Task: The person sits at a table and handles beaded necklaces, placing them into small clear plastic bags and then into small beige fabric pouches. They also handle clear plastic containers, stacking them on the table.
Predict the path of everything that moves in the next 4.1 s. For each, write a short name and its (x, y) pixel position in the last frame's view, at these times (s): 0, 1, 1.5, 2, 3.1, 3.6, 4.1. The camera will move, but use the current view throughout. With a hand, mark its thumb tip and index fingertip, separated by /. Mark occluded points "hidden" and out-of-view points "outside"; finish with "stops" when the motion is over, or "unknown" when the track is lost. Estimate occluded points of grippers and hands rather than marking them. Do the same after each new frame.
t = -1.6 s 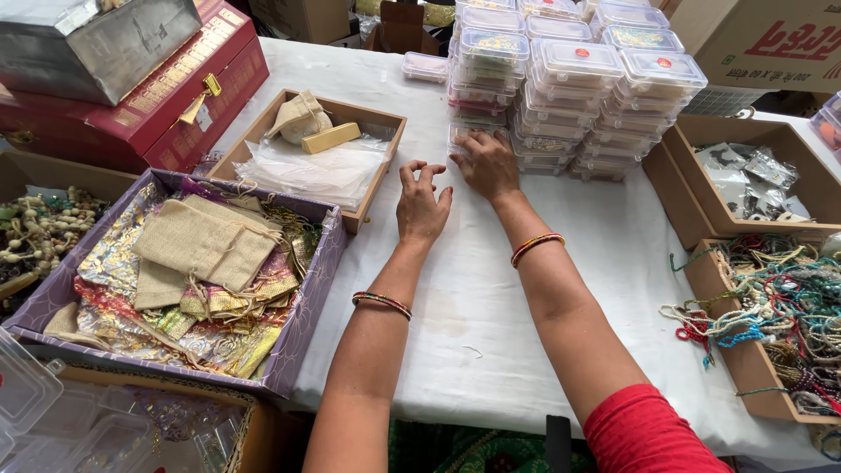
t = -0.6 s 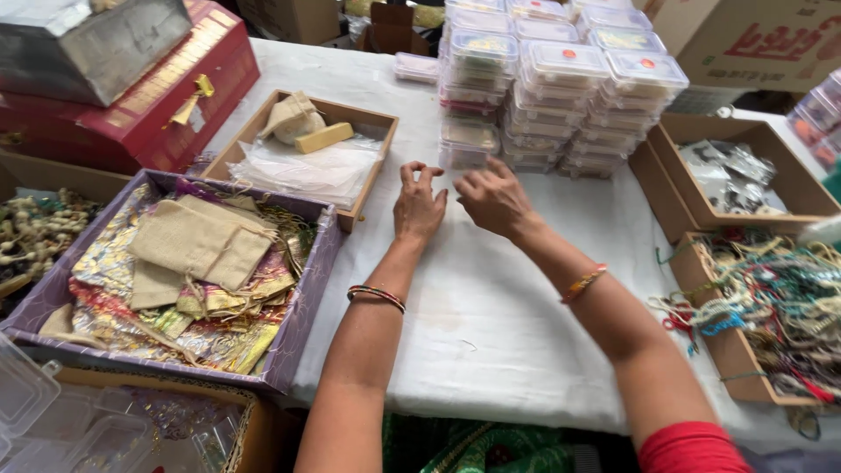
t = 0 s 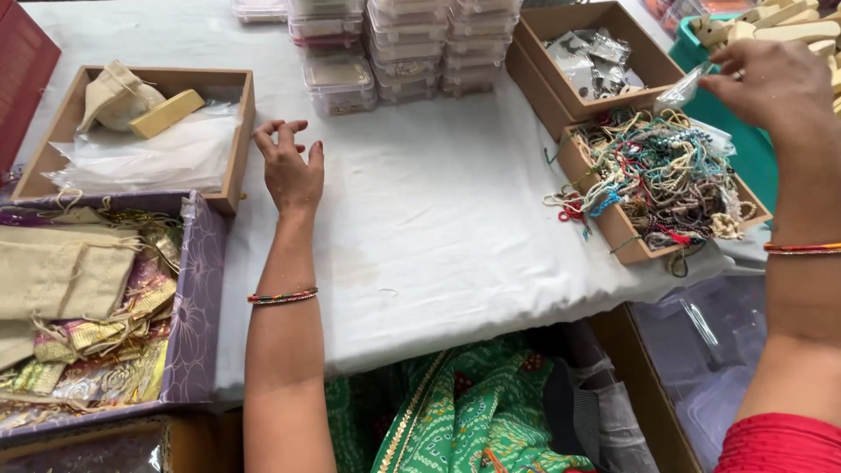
pale beaded necklace: hidden (695, 92) (555, 83) (417, 75) (411, 160) (418, 159) (426, 163)
left hand: (319, 143)/(303, 125) (321, 145)/(307, 125) (331, 149)/(316, 130) (299, 126)/(298, 129) (312, 173)/(297, 167) (315, 178)/(300, 174) (322, 178)/(306, 175)
right hand: (702, 82)/(720, 69) (717, 60)/(718, 56) unknown

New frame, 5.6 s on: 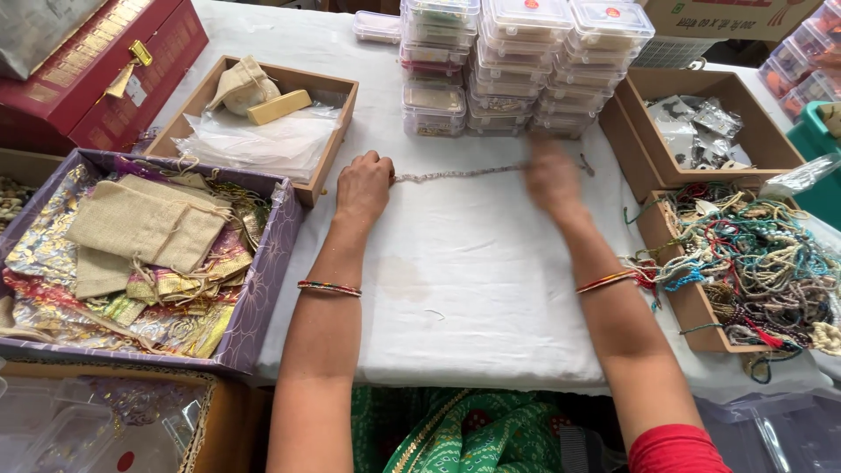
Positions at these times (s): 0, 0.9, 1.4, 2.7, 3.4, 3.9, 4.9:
pale beaded necklace: (484, 172) (478, 170) (484, 172) (516, 172) (506, 190) (511, 189) (436, 167)
left hand: (386, 178)/(387, 177) (365, 173)/(367, 171) (442, 192)/(419, 147) (427, 166)/(428, 164) (436, 156)/(439, 148) (435, 173)/(439, 170) (428, 146)/(436, 147)
right hand: (522, 165)/(531, 141) (584, 172)/(579, 164) (462, 192)/(474, 149) (450, 184)/(452, 181) (435, 187)/(434, 175) (446, 174)/(450, 164) (441, 179)/(442, 176)

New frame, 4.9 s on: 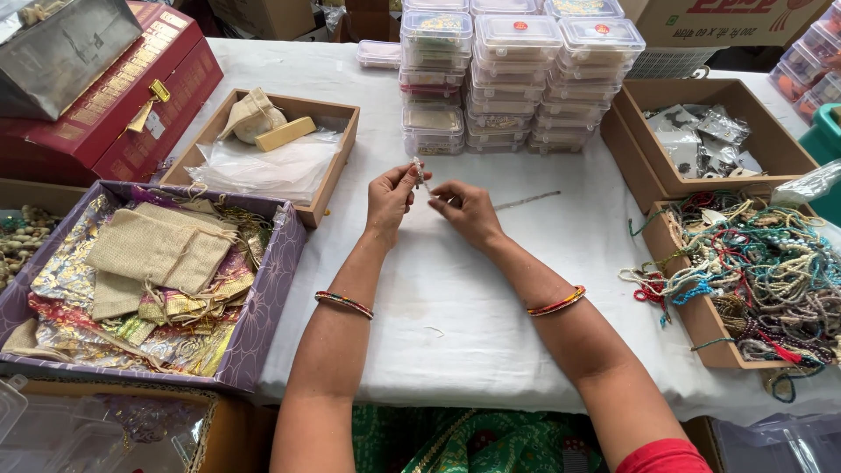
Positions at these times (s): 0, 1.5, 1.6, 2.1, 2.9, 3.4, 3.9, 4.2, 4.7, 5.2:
pale beaded necklace: (426, 187) (431, 203) (431, 200) (420, 173) (423, 175) (425, 194) (421, 209) (426, 205) stops
left hand: (416, 167)/(425, 167) (428, 180)/(428, 203) (430, 180)/(432, 203) (412, 173)/(424, 169) (414, 176)/(427, 170) (420, 189)/(427, 194) (419, 196)/(427, 205) (421, 186)/(425, 190) (430, 190)/(433, 190) (427, 188)/(432, 192)
right hand: (432, 198)/(434, 195) (432, 196)/(429, 187) (439, 190)/(439, 178) (438, 198)/(441, 196) (432, 208)/(437, 204) (433, 203)/(431, 197) (424, 212)/(415, 191) (427, 201)/(424, 183) (437, 188)/(432, 189) (433, 198)/(437, 191)

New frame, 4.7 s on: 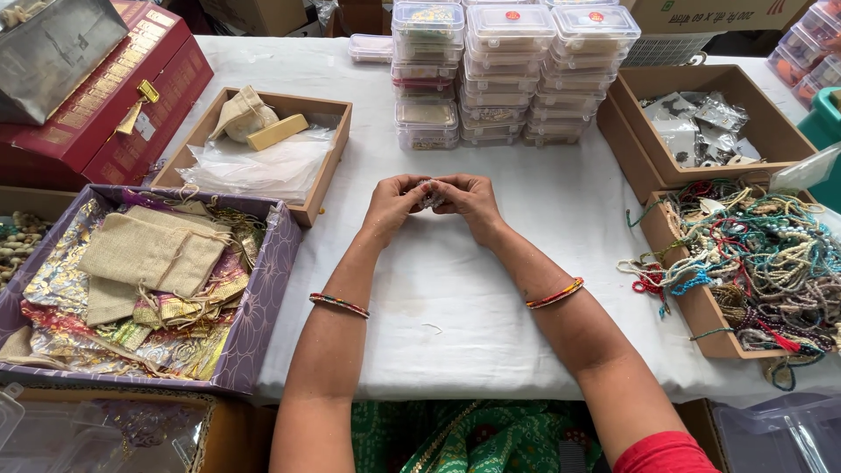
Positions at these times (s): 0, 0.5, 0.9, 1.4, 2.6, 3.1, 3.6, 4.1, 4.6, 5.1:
pale beaded necklace: (428, 197) (429, 200) (426, 199) (430, 199) (443, 199) (441, 205) (429, 193) (435, 188) (437, 175) (431, 188)
left hand: (429, 183)/(432, 184) (426, 182)/(431, 185) (423, 181)/(432, 181) (427, 186)/(434, 183) (413, 166)/(405, 167) (440, 194)/(440, 195) (420, 179)/(415, 172) (425, 180)/(434, 186) (423, 173)/(433, 171) (424, 188)/(429, 186)
right hand: (436, 181)/(431, 182) (431, 192)/(436, 184) (432, 187)/(433, 180) (438, 179)/(434, 182) (523, 147)/(521, 147) (446, 174)/(453, 170) (420, 206)/(419, 193) (444, 178)/(445, 177) (449, 168)/(449, 176) (433, 187)/(438, 179)

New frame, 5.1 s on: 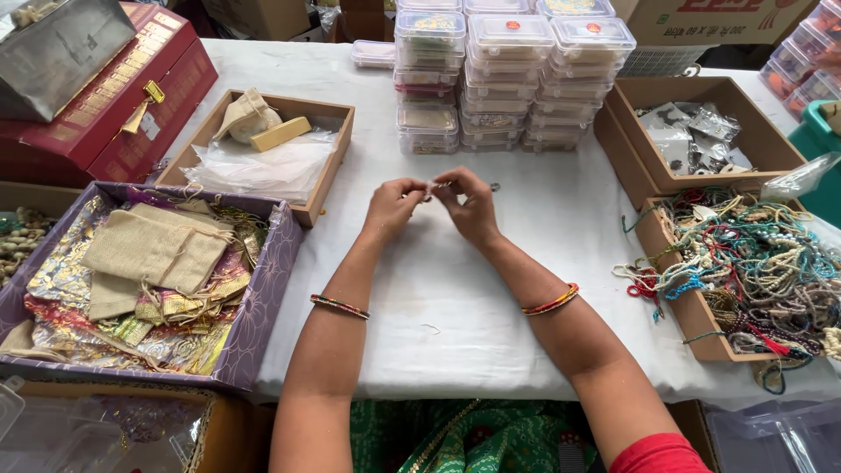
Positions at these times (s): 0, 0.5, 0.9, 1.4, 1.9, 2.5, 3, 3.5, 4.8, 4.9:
pale beaded necklace: (430, 191) (417, 166) (429, 194) (421, 181) (422, 196) (429, 192) (428, 199) (429, 192) (407, 182) (408, 185)
left hand: (423, 191)/(428, 189) (412, 167)/(421, 162) (420, 187)/(432, 193) (406, 176)/(420, 175) (410, 184)/(419, 195) (421, 195)/(423, 191) (420, 199)/(417, 195) (431, 195)/(427, 189) (409, 184)/(401, 181) (410, 188)/(405, 183)
right hand: (432, 190)/(437, 182) (423, 199)/(426, 195) (436, 181)/(444, 173) (445, 170)/(441, 177) (428, 203)/(420, 183) (433, 200)/(428, 183) (438, 202)/(435, 196) (438, 186)/(437, 183) (411, 219)/(414, 211) (412, 209)/(414, 201)

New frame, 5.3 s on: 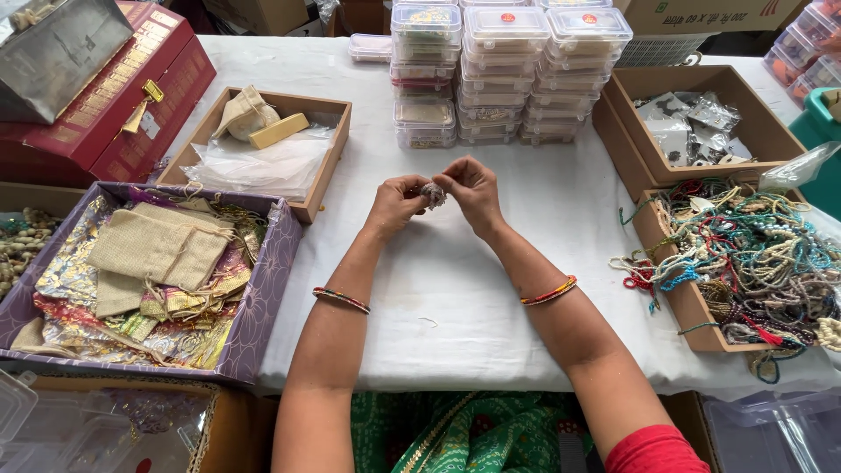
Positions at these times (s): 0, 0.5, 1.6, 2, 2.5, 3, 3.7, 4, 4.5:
pale beaded necklace: (432, 196) (424, 179) (431, 192) (426, 192) (430, 194) (428, 195) (429, 196) (430, 195) (448, 176)
small clear plastic bag: hidden hidden hidden hidden hidden hidden (241, 145) (266, 115) (415, 188)
left hand: (432, 196)/(438, 187) (426, 177)/(428, 174) (428, 190)/(421, 187) (251, 123)/(255, 135) (227, 162)/(237, 158) (226, 154)/(233, 162) (218, 131)/(218, 130) (223, 99)/(222, 84) (408, 169)/(416, 162)
right hand: (438, 177)/(444, 175) (440, 184)/(433, 180) (438, 181)/(426, 179) (437, 179)/(426, 178) (437, 181)/(426, 180) (436, 181)/(426, 180) (435, 183)/(425, 181) (436, 182)/(426, 181) (456, 165)/(448, 159)

